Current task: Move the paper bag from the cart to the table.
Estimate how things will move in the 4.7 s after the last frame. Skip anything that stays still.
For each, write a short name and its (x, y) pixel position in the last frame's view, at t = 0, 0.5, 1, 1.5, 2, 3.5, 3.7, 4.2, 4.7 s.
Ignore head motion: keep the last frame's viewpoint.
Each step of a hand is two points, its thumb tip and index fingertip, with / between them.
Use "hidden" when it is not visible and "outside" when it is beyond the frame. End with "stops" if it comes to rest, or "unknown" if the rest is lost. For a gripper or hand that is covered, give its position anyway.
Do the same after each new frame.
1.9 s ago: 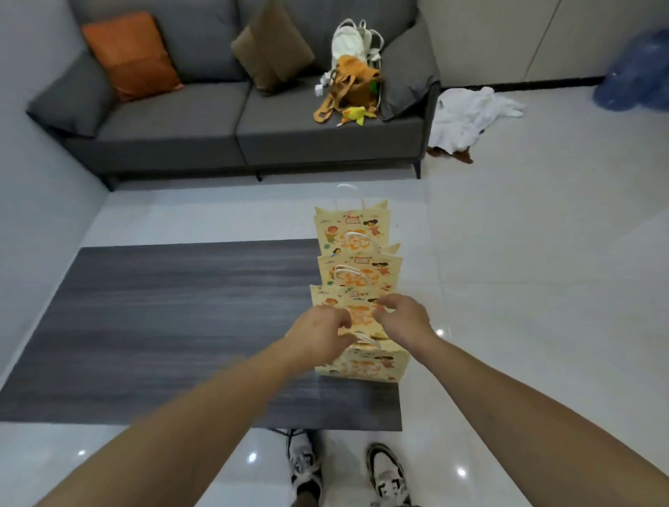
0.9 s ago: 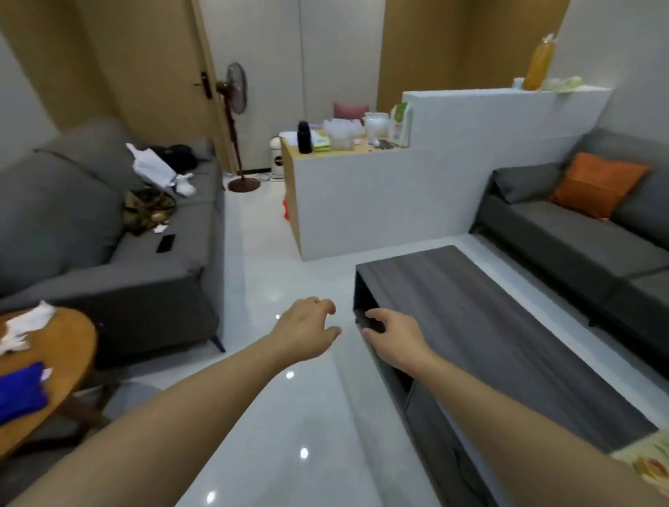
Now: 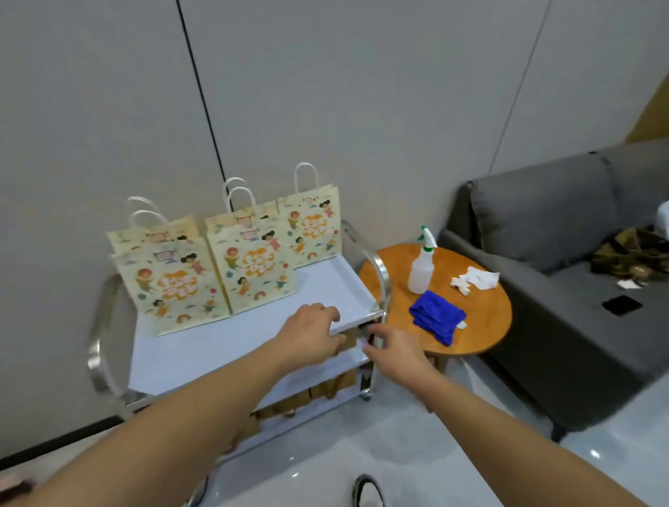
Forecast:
yellow cartoon-print paper bag: (254, 263) (254, 263) (254, 263) (255, 264) (327, 288) hidden hidden hidden hidden
left hand: (345, 332)/(336, 318) (270, 271)/(258, 264) (236, 249)/(225, 242) (209, 225)/(205, 217) (306, 222)/(310, 222) unknown
right hand: (365, 345)/(367, 328) (286, 258)/(288, 247) (249, 212)/(254, 201) (224, 203)/(243, 215) (303, 179)/(313, 188) unknown

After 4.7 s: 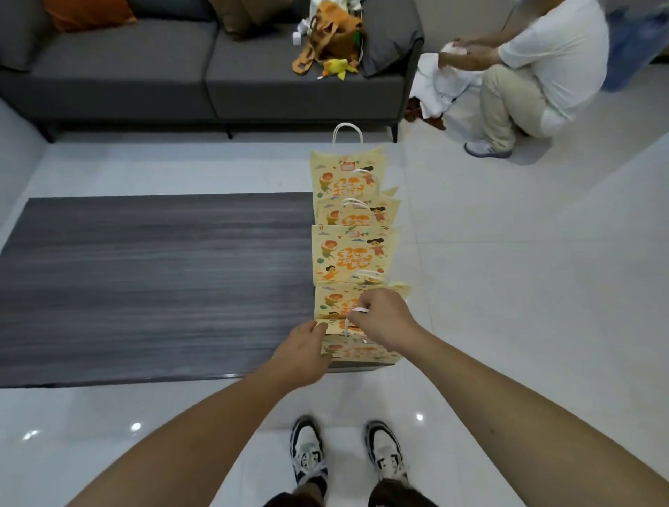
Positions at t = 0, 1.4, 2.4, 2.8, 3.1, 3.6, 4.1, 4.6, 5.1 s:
yellow cartoon-print paper bag: (359, 347) hidden hidden hidden hidden hidden hidden hidden (357, 326)
right hand: (347, 309)/(360, 318) outside unknown

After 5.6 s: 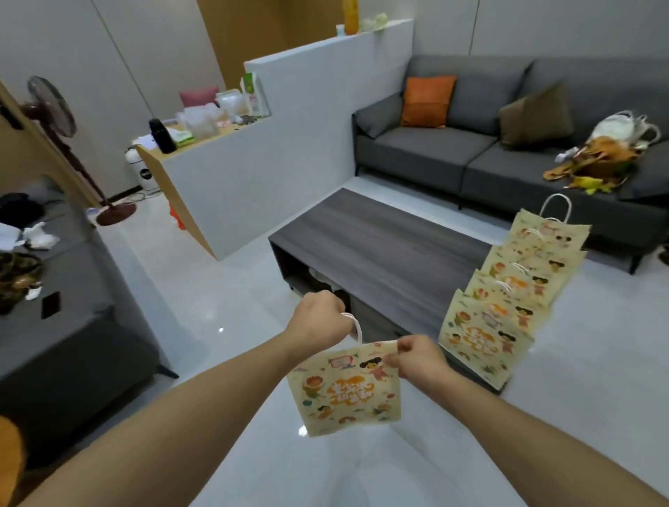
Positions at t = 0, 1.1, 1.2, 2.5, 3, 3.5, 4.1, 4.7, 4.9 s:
yellow cartoon-print paper bag: (348, 389) (398, 218) (400, 213) (488, 190) (489, 188) (475, 178) hidden hidden hidden
left hand: (338, 319)/(330, 325) (413, 179)/(409, 185) (416, 175)/(411, 179) (494, 174)/(491, 173) (489, 186)/(493, 179) (412, 164)/(412, 155) (203, 174)/(193, 164) outside outside
right hand: (384, 363)/(383, 359) (434, 215)/(435, 218) (437, 210)/(439, 213) (512, 201)/(510, 203) (500, 200)/(503, 197) (422, 171)/(423, 165) (222, 176)/(217, 163) outside outside

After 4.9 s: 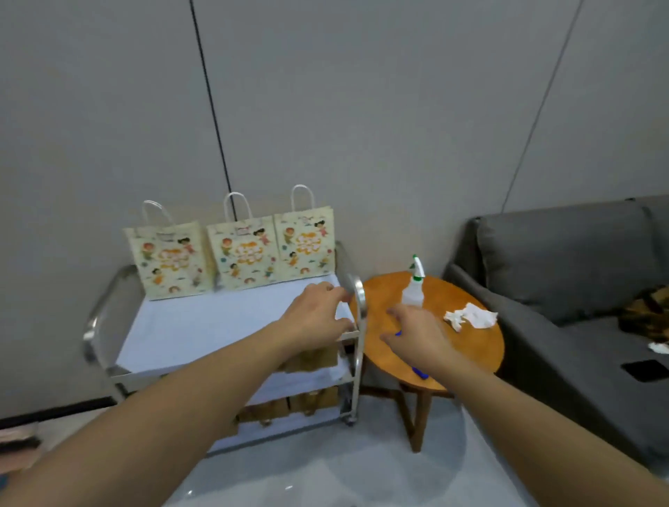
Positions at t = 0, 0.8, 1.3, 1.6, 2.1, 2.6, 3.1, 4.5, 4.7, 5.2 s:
yellow cartoon-print paper bag: (306, 244) (306, 244) (306, 244) (307, 243) (332, 212) (445, 237) outside hidden hidden hidden
left hand: (351, 317)/(346, 297) (298, 216)/(292, 206) (301, 184)/(301, 175) (312, 190)/(307, 189) (360, 131)/(351, 133) (510, 161)/(495, 160) outside unknown
right hand: (381, 330)/(387, 311) (320, 241)/(323, 233) (323, 216)/(329, 209) (328, 213)/(336, 208) (355, 177)/(377, 156) (482, 213)/(494, 211) outside unknown

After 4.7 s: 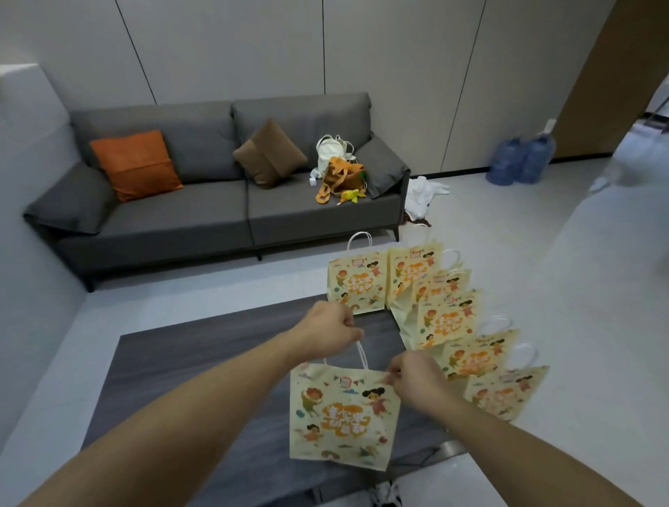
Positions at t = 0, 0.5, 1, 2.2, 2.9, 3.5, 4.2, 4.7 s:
yellow cartoon-print paper bag: (344, 416) (365, 325) (374, 308) (368, 310) stops
left hand: (361, 329)/(347, 335) (377, 265)/(373, 272) (388, 250)/(387, 257) (179, 299)/(162, 287) unknown
right hand: (392, 374)/(389, 383) (396, 295)/(394, 300) (402, 283)/(395, 283) (234, 296)/(229, 272) unknown

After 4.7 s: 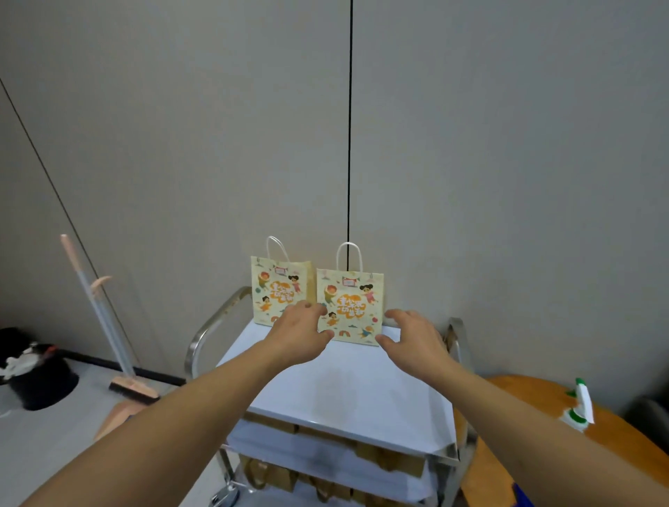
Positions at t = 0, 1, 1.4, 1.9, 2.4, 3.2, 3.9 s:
yellow cartoon-print paper bag: (350, 306) (349, 303) (352, 299) (376, 348) outside hidden hidden
left hand: (333, 327)/(324, 308) (354, 249)/(354, 254) (369, 248)/(358, 248) (399, 292)/(390, 292) outside unknown
right hand: (379, 332)/(387, 310) (350, 267)/(360, 274) (355, 265)/(368, 277) (390, 315)/(390, 325) outside unknown

